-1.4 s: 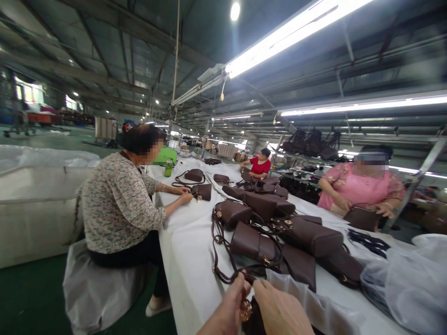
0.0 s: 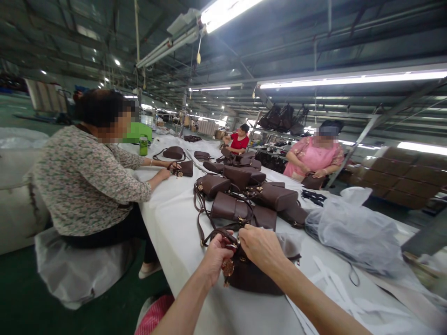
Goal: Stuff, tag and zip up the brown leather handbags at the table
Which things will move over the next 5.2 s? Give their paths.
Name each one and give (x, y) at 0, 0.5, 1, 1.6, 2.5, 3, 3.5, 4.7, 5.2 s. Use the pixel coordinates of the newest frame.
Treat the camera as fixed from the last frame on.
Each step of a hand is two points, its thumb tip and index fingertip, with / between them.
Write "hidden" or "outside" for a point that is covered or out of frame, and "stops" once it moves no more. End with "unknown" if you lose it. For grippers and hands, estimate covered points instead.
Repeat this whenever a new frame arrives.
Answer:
brown leather handbag with strap: (255, 273) (254, 272) (257, 272) (255, 272) (256, 270) (257, 269) (257, 269) (258, 267) (256, 264)
dark hang tag with string: hidden hidden (253, 265) (256, 280) (249, 270) (234, 282) (232, 232) (189, 238) (200, 267)
left hand: (232, 257)/(233, 234) (235, 252)/(232, 234) (231, 251)/(233, 239) (225, 241)/(224, 231) (223, 242)/(222, 240) (216, 237)/(214, 235) (216, 236)/(217, 236) (188, 237)/(187, 242) (225, 225)/(223, 237)

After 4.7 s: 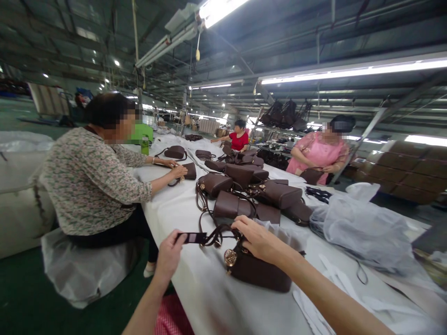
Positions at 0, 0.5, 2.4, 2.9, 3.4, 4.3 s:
brown leather handbag with strap: (262, 266) (260, 263) (222, 264) (221, 265) (218, 262) (219, 261)
dark hang tag with string: (191, 238) (203, 268) (180, 248) (182, 259) stops
translucent plastic air cushion stuffing: (283, 236) (283, 236) (238, 234) (233, 235) (214, 224) (227, 232)
left hand: (190, 237)/(190, 243) (227, 224)/(225, 237) (205, 204)/(213, 201) (210, 203)/(214, 205) (210, 205)/(213, 206) (210, 208)/(213, 209)
right hand: (247, 241)/(230, 232) (256, 226)/(248, 223) (382, 203)/(361, 204) (287, 233)/(279, 216) (228, 231)/(220, 222) (237, 210)/(235, 207)

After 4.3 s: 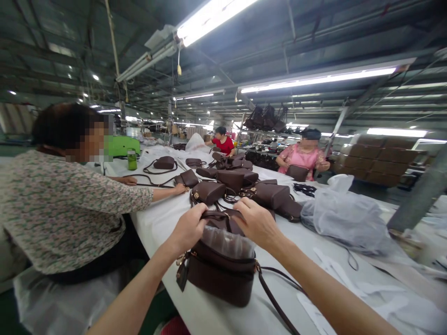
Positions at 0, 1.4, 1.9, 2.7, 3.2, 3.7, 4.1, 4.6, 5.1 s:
brown leather handbag with strap: (221, 274) (228, 268) (231, 273) (239, 297) (249, 292) (255, 295) (253, 293) (248, 294) (242, 283)
dark hang tag with string: (182, 274) hidden hidden hidden hidden hidden (212, 303) (204, 298) hidden
translucent plastic air cushion stuffing: (227, 244) (218, 245) (220, 239) (224, 258) (238, 256) (246, 256) (253, 261) (250, 267) (247, 264)
left hand: (207, 219)/(210, 220) (221, 267)/(217, 288) unknown
right hand: (233, 218)/(232, 215) (251, 246)/(247, 255) (244, 244)/(234, 241) (242, 260)/(239, 265) (255, 261)/(252, 264) (268, 265)/(259, 257) (281, 250)/(265, 245) (265, 255)/(260, 260) (234, 228)/(231, 222)

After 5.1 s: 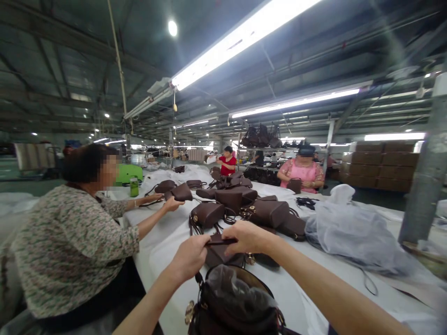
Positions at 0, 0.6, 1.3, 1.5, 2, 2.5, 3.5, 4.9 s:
brown leather handbag with strap: (236, 315) (217, 308) (203, 309) (205, 308) (207, 314) (213, 318) (219, 313) (226, 316)
dark hang tag with string: hidden hidden hidden hidden hidden (167, 333) (181, 313) (191, 319)
translucent plastic air cushion stuffing: (239, 290) (224, 291) (213, 283) (218, 285) (215, 290) (217, 282) (223, 283) (232, 279)
left hand: (203, 252)/(211, 253) (197, 211)/(205, 218) (193, 209)/(194, 219) (208, 215)/(209, 230) (211, 231)/(205, 239) (179, 211)/(176, 226) (229, 253)/(228, 248) (230, 240)/(219, 240)
right hand: (226, 251)/(224, 245) (250, 221)/(247, 224) (227, 223)/(231, 229) (212, 213)/(218, 217) (232, 210)/(236, 214) (229, 248)/(231, 259) (232, 239)/(231, 227) (362, 332)/outside

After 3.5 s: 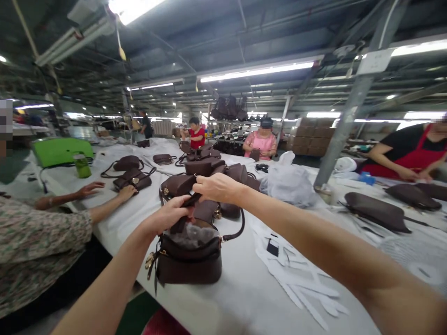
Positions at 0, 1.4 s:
dark hang tag with string: (152, 270) (162, 271)
translucent plastic air cushion stuffing: (191, 236) (199, 232)
left hand: (196, 212)/(195, 209) (196, 202)/(186, 204)
right hand: (199, 201)/(198, 191) (284, 241)/(290, 250)

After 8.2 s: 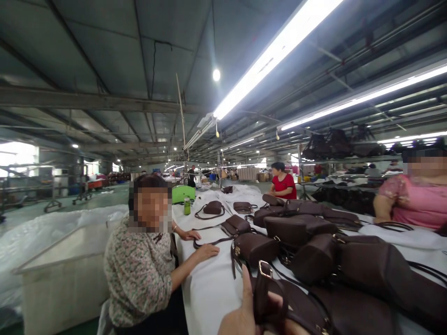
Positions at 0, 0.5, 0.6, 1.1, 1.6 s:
white paper strip: hidden (258, 303) (259, 301) (255, 288) (266, 300)

